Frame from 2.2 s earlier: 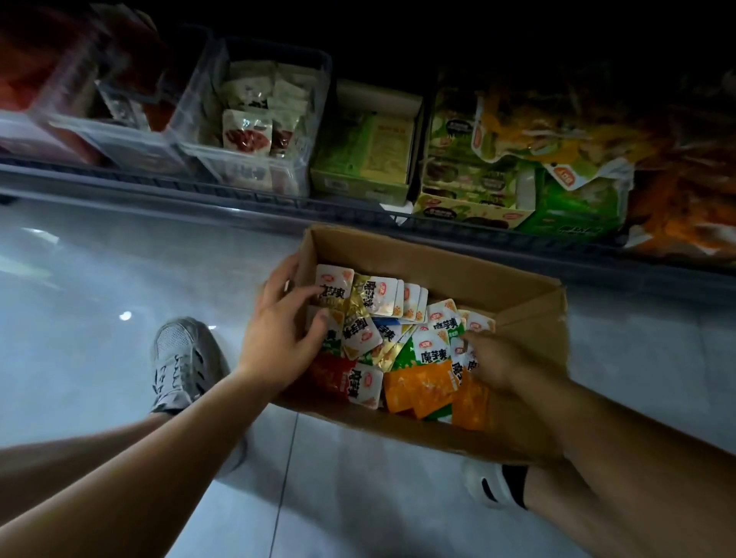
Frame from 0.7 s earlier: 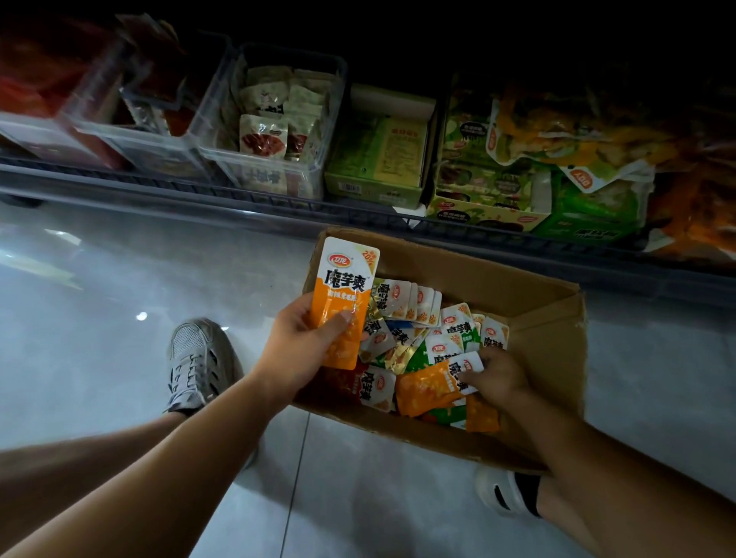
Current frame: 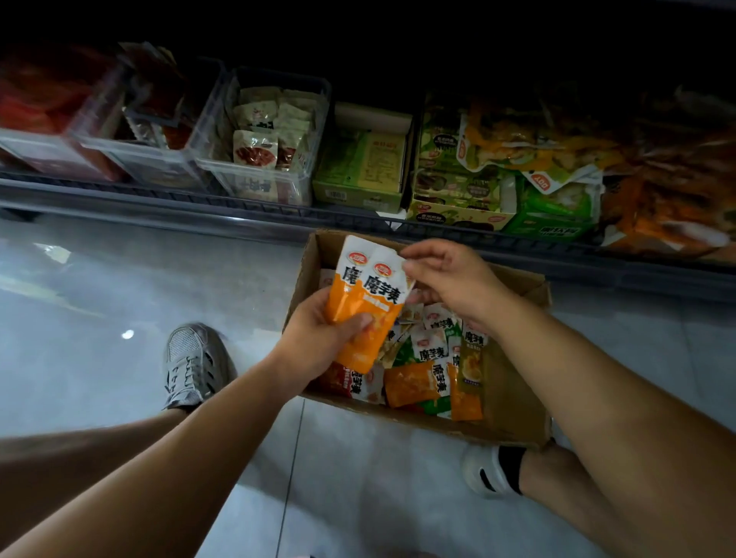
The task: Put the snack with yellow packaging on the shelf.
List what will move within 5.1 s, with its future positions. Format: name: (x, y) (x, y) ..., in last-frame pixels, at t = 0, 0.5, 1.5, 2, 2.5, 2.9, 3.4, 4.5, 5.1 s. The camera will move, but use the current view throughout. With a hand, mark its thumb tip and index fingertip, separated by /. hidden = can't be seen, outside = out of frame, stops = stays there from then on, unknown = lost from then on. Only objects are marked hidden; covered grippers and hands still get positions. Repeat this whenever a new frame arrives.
orange snack packet: (347, 288) (318, 284) (331, 292) (328, 301) (326, 293) (326, 292) (325, 293) (323, 271) (373, 215)
orange snack packet: (375, 311) (349, 303) (358, 313) (351, 310) (348, 309) (347, 309) (345, 309) (348, 282) hidden
orange snack packet: (419, 383) (413, 382) (420, 340) (382, 321) (385, 309) (383, 310) (382, 309) (376, 280) (415, 255)
orange snack packet: (466, 397) (466, 397) (466, 397) (466, 397) (466, 397) (456, 390) (441, 383) (429, 299) (492, 257)
left hand: (372, 314)/(361, 291) (342, 306)/(337, 295) (357, 318)/(351, 303) (351, 331)/(347, 315) (351, 320)/(347, 304) (349, 320)/(346, 305) (349, 321)/(344, 304) (360, 304)/(355, 290) (426, 278)/(412, 238)
right hand: (404, 267)/(401, 258) (426, 380)/(423, 357) (422, 302)/(423, 284) (448, 301)/(452, 297) (449, 359)/(443, 334) (437, 377)/(458, 346) (430, 383)/(454, 330) (425, 299)/(454, 249) (460, 226)/(462, 224)

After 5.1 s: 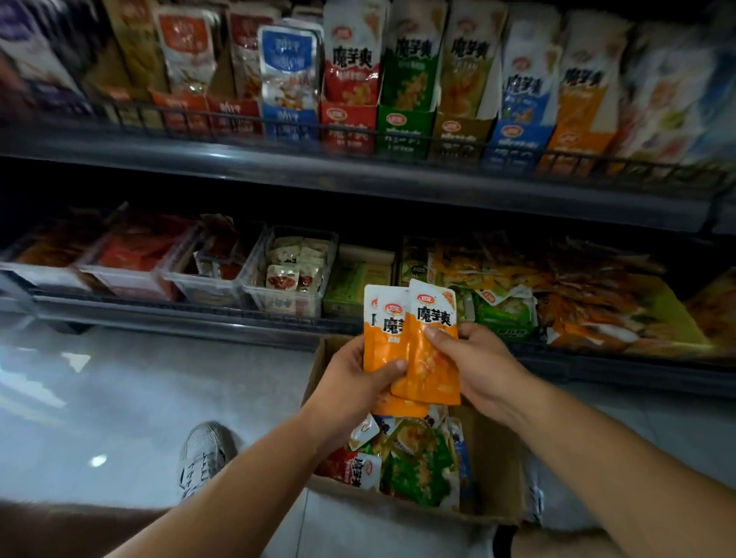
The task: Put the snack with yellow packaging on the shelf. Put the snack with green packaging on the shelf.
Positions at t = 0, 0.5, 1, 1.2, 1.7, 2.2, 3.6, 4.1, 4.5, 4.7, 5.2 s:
orange snack packet: (434, 342) (457, 286) (644, 14) outside (622, 70) (600, 78) (603, 80) hidden hidden hidden hidden
yellow snack packet: hidden hidden hidden hidden hidden hidden (416, 426) (416, 426) (414, 426) (416, 426) (406, 405)
left hand: (405, 361)/(396, 336) (442, 294)/(436, 267) (579, 63)/(583, 34) (596, 43)/(601, 8) (565, 103)/(565, 79) (571, 110)/(553, 93) (433, 189)/(429, 176) (326, 384)/(321, 368) (329, 394)/(317, 370) (329, 393)/(317, 370) (329, 384)/(320, 371)
right hand: (424, 328)/(428, 327) (453, 288)/(445, 263) (632, 43)/(635, 21) (650, 20)/outside (609, 97)/(611, 79) (588, 105)/(620, 24) (509, 201)/(506, 187) (431, 415)/(431, 403) (408, 434)/(428, 413) (404, 435)/(427, 407) (411, 405)/(414, 386)

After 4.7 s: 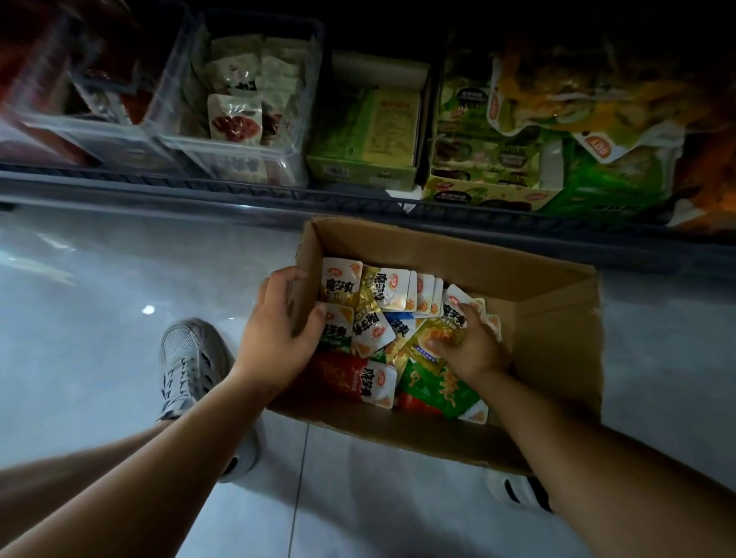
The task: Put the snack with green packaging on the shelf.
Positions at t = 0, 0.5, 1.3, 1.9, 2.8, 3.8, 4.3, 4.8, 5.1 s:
yellow snack packet: (443, 328) (435, 320) (253, 300) (283, 292) (214, 278) (256, 283) (219, 285) (220, 282) (248, 292)
yellow snack packet: (370, 323) (370, 323) (365, 322) (409, 336) (253, 290) (282, 308) hidden hidden hidden
yellow snack packet: (385, 288) (385, 288) (385, 288) (385, 288) (385, 286) (317, 295) (278, 286) (280, 286) (300, 292)
yellow snack packet: hidden hidden hidden hidden hidden hidden (383, 286) (393, 273) (343, 304)
left hand: (322, 305)/(303, 273) (317, 300)/(304, 277) (240, 292)/(250, 283) (285, 287)/(293, 274) (251, 298)/(245, 277) (288, 315)/(283, 292) (254, 308)/(253, 285) (259, 306)/(252, 285) (283, 323)/(281, 300)
right hand: (428, 339)/(459, 304) (441, 319)/(448, 294) (374, 336)/(386, 324) (417, 266)/(412, 251) (391, 302)/(404, 300) (348, 231)/(342, 223) (389, 300)/(404, 293) (438, 234)/(428, 218) (369, 231)/(352, 217)

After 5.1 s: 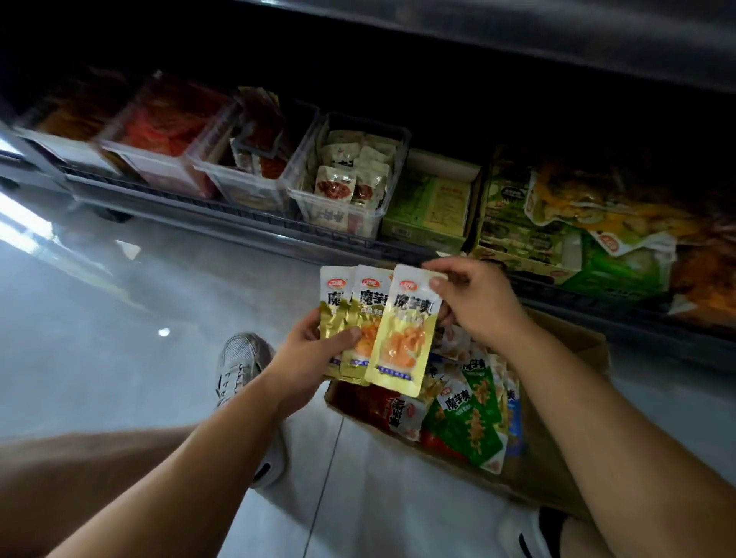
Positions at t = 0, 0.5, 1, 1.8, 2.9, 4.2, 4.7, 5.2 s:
yellow snack packet: (333, 308) (295, 297) (290, 300) (343, 285) hidden hidden hidden hidden
yellow snack packet: (406, 329) (342, 310) (335, 316) (384, 301) hidden hidden hidden hidden
yellow snack packet: (387, 320) (387, 320) (384, 318) (429, 304) outside outside outside outside
left hand: (357, 336)/(355, 320) (327, 325)/(321, 306) (319, 328)/(314, 311) (373, 318)/(368, 298) outside outside outside outside
right hand: (435, 277)/(423, 265) (430, 301)/(426, 300) (400, 328)/(392, 316) (426, 300)/(457, 250) outside outside outside outside

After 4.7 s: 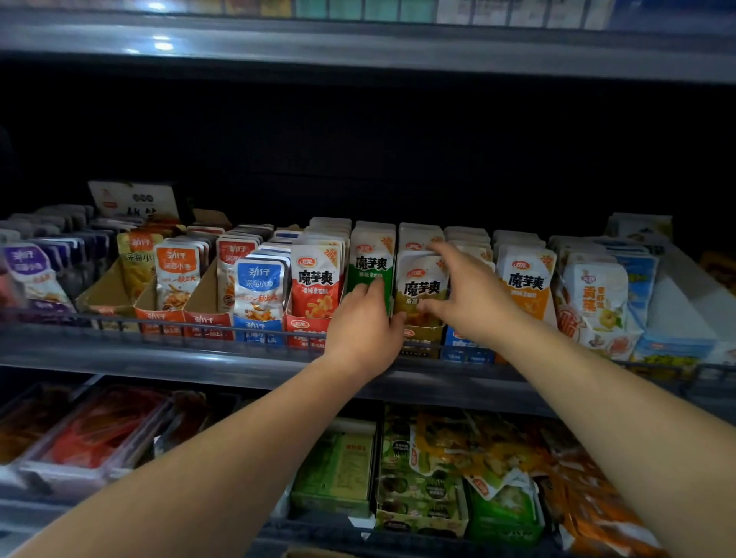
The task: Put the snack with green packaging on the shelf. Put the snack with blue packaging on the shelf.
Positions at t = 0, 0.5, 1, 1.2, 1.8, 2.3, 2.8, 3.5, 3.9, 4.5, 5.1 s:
left hand: (402, 307)/(383, 275) (402, 307)/(384, 284) (403, 309)/(387, 289) (396, 304)/(385, 278) outside outside outside outside outside outside outside
right hand: (416, 304)/(428, 240) (423, 278)/(426, 226) (435, 271)/(447, 220) (451, 280)/(461, 245) outside outside outside outside outside outside outside

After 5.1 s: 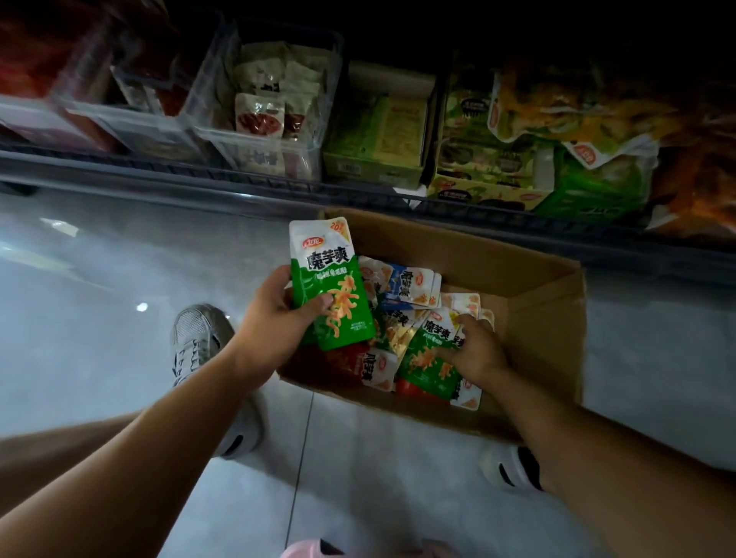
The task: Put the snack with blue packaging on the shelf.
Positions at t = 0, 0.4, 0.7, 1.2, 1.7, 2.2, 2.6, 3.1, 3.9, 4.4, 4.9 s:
green snack packet: (297, 293) (305, 289) (311, 286) (323, 279) (303, 264) (295, 265) (285, 272) (233, 255) (215, 267) (218, 273) (207, 272)
green snack packet: (331, 283) (334, 286) (338, 286) (348, 282) (322, 271) (313, 272) (308, 272) (258, 258) hidden hidden hidden
green snack packet: (432, 351) (434, 348) (473, 319) (381, 291) (359, 281) (353, 280) (347, 281) (266, 259) hidden hidden hidden
green snack packet: hidden hidden (439, 373) (439, 373) (445, 359) (458, 338) (413, 278) (301, 266) (270, 277) (259, 277) (232, 265)
green snack packet: hidden hidden hidden hidden hidden hidden hidden (346, 340) (376, 313) (306, 276) (277, 276)
left hand: (327, 298)/(320, 275) (327, 301)/(322, 277) (333, 297)/(327, 273) (359, 310)/(360, 283) (336, 299)/(338, 277) (330, 297)/(332, 276) (328, 298)/(324, 273) (300, 296)/(293, 261) (271, 307)/(267, 272) (276, 312)/(272, 282) (264, 309)/(262, 278)
right hand: (428, 354)/(453, 320) (428, 344)/(452, 300) (471, 312)/(476, 281) (379, 281)/(411, 265) (433, 356)/(463, 319) (455, 344)/(476, 294) (414, 277)/(452, 218) (308, 259)/(329, 252) (392, 323)/(379, 315) (320, 269)/(305, 257) (359, 282)/(351, 278)

